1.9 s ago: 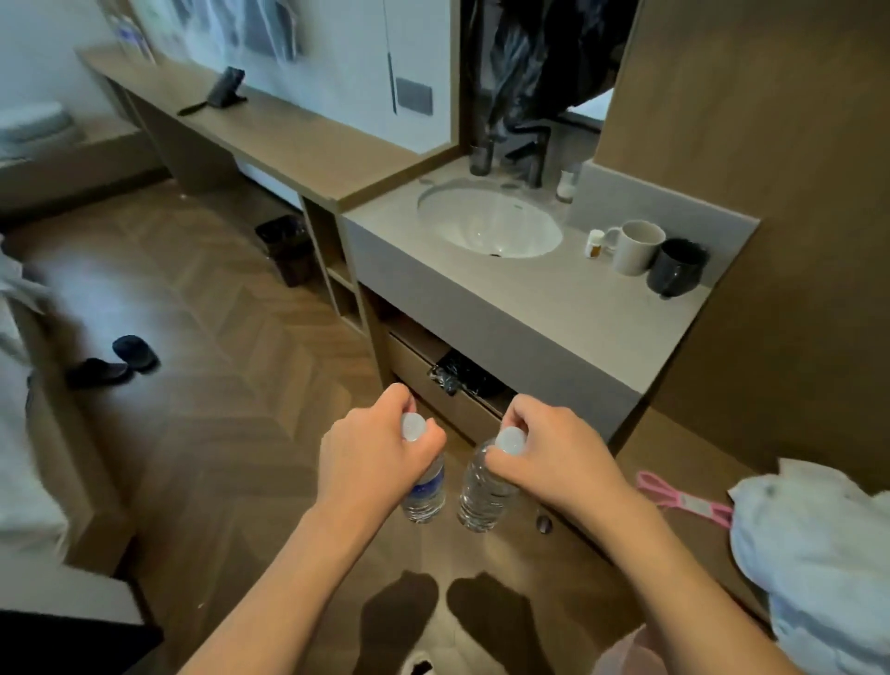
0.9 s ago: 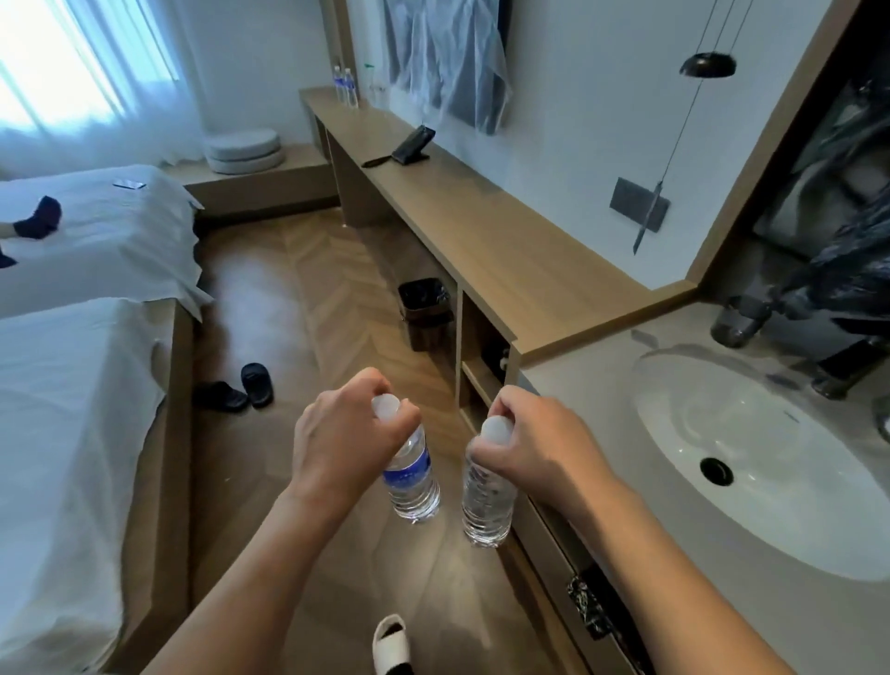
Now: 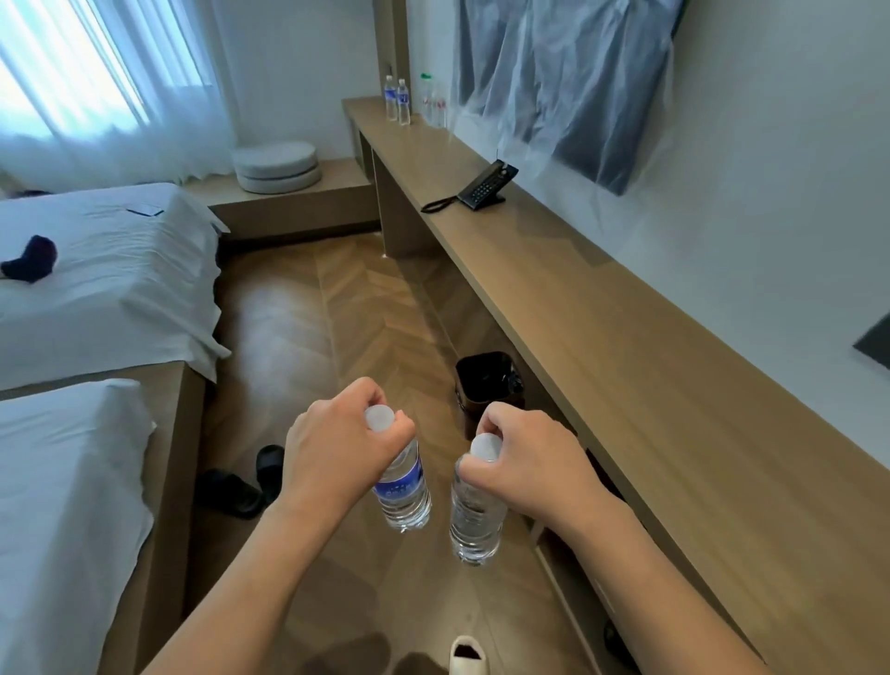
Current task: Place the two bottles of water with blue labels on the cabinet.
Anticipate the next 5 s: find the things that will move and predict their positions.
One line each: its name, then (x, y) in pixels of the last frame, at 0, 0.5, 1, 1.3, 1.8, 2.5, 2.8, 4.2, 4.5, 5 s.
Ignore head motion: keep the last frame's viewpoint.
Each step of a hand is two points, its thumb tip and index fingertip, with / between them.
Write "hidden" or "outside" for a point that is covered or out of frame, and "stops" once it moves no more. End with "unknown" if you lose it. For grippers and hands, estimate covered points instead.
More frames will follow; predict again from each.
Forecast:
water bottle with blue label: (399, 476) (333, 300) (294, 212) (298, 185) (298, 144) (296, 110) (297, 95) (354, 73) (364, 81) (371, 87)
clear unlabeled water bottle with white cap: (478, 507) (392, 318) (335, 228) (335, 195) (332, 157) (323, 126) (322, 109) (374, 90) (381, 97) (382, 99)
left hand: (400, 411)/(376, 417) (334, 259)/(320, 263) (295, 183)/(284, 186) (297, 161)/(290, 162) (298, 123)/(293, 125) (297, 95)/(292, 95) (296, 80)/(291, 80) (358, 65)/(354, 64) (369, 73)/(365, 73) (375, 79)/(372, 79)
right hand: (462, 461)/(486, 446) (380, 281)/(395, 277) (326, 198)/(338, 196) (323, 169)/(333, 168) (321, 133)/(329, 132) (315, 106)/(322, 105) (317, 94)/(322, 92) (371, 78)/(375, 77) (380, 84)/(382, 84) (381, 86)/(384, 86)

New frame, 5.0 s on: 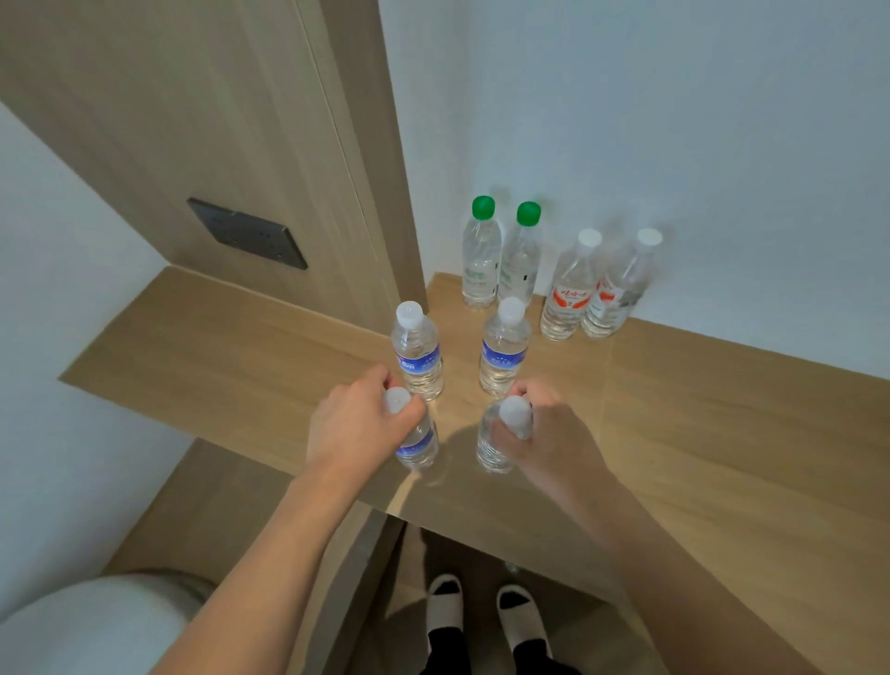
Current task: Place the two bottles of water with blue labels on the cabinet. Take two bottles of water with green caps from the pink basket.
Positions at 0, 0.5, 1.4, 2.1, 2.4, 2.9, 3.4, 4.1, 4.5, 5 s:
water bottle with blue label: (413, 434) (417, 431) (434, 448) (434, 448) hidden hidden hidden hidden hidden hidden
left hand: (416, 395)/(391, 401) (415, 389)/(393, 390) (485, 344)/(491, 309) outside outside unknown
right hand: (487, 415)/(508, 408) (490, 417)/(510, 395) (582, 396)/(611, 360) outside outside unknown

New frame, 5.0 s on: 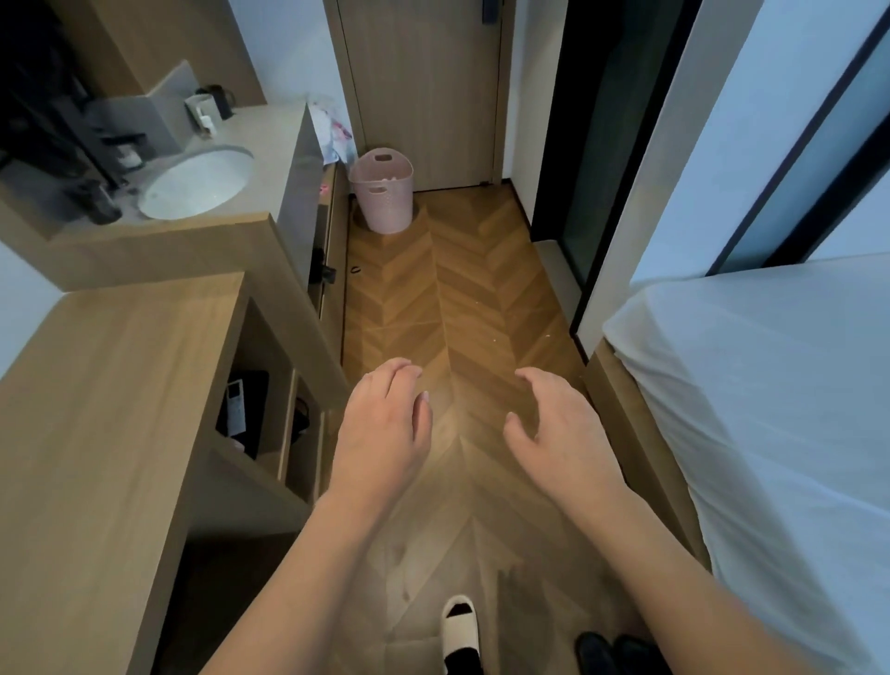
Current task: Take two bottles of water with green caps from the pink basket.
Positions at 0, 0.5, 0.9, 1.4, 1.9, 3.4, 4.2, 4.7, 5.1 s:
water bottle with green-and-white cap: hidden hidden (385, 185) (385, 185) (385, 185) (385, 185) hidden hidden (368, 137)
clear unlabeled water bottle with white cap: hidden hidden (393, 183) (393, 183) (393, 183) (393, 183) (393, 183) (387, 178) (373, 125)
left hand: (423, 396)/(419, 373) (454, 243)/(453, 232) (457, 160)/(455, 154) (414, 101)/(412, 99) (397, 74)/(395, 71) (361, 47)/(359, 50) (388, 182)/(383, 180) (382, 180)/(378, 180) (370, 128)/(365, 131)
right hand: (508, 411)/(514, 366) (507, 243)/(514, 217) (506, 161)/(508, 143) (450, 98)/(453, 86) (430, 70)/(432, 63) (379, 48)/(377, 47) (394, 182)/(396, 183) (390, 178)/(388, 179) (371, 122)/(372, 124)

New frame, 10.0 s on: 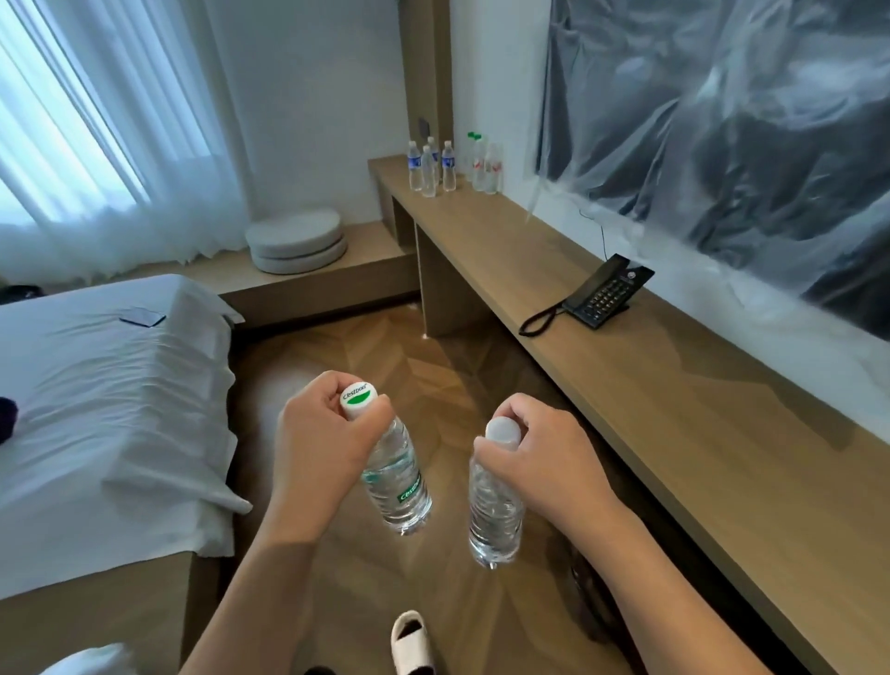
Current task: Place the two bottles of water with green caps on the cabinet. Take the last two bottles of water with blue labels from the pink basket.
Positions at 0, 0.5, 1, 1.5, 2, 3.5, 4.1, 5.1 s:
water bottle with green-and-white cap: (391, 466) (342, 278) (349, 212) (344, 173) (353, 147) (401, 139) (402, 141) (389, 110)
clear unlabeled water bottle with white cap: (496, 500) (394, 276) (389, 211) (374, 180) (374, 142) (403, 138) (402, 138) (395, 121)
left hand: (383, 401)/(376, 400) (344, 253)/(337, 248) (346, 189)/(342, 185) (345, 158)/(341, 156) (351, 136)/(350, 135) (408, 144)/(405, 142) (408, 146)/(406, 146) (425, 126)/(434, 122)
right hand: (476, 440)/(498, 437) (398, 273)/(411, 272) (383, 208)/(393, 207) (371, 178)/(378, 178) (378, 148)/(384, 147) (409, 147)/(412, 148) (411, 147)/(415, 148) (422, 138)/(435, 137)

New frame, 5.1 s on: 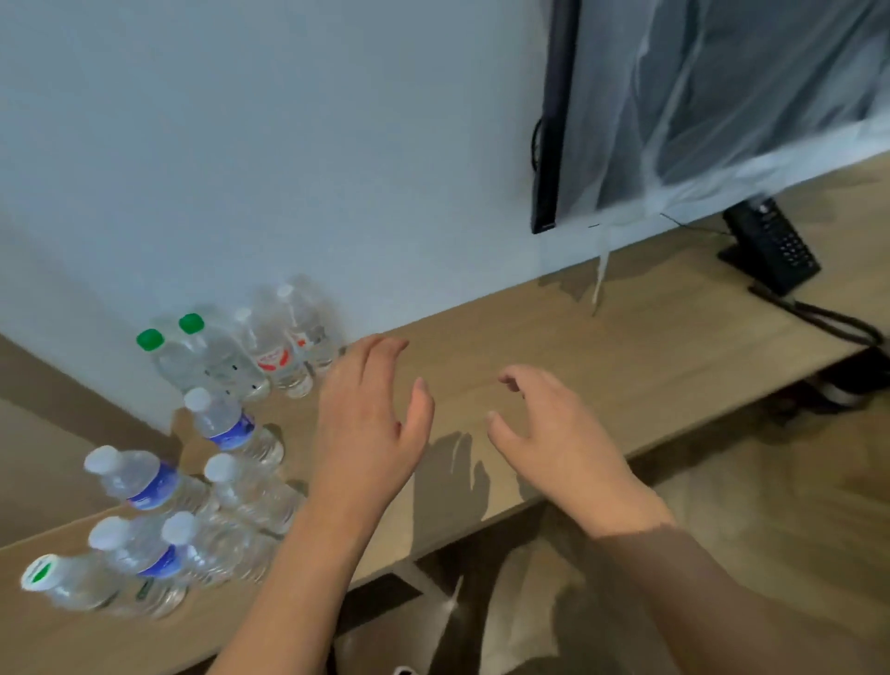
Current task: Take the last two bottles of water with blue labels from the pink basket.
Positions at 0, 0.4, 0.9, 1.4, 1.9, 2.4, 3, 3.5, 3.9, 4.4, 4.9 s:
left hand: (415, 383)/(401, 347) (855, 404)/(836, 361) outside outside outside outside outside outside outside outside outside
right hand: (484, 406)/(490, 360) outside outside outside outside outside outside outside outside outside outside

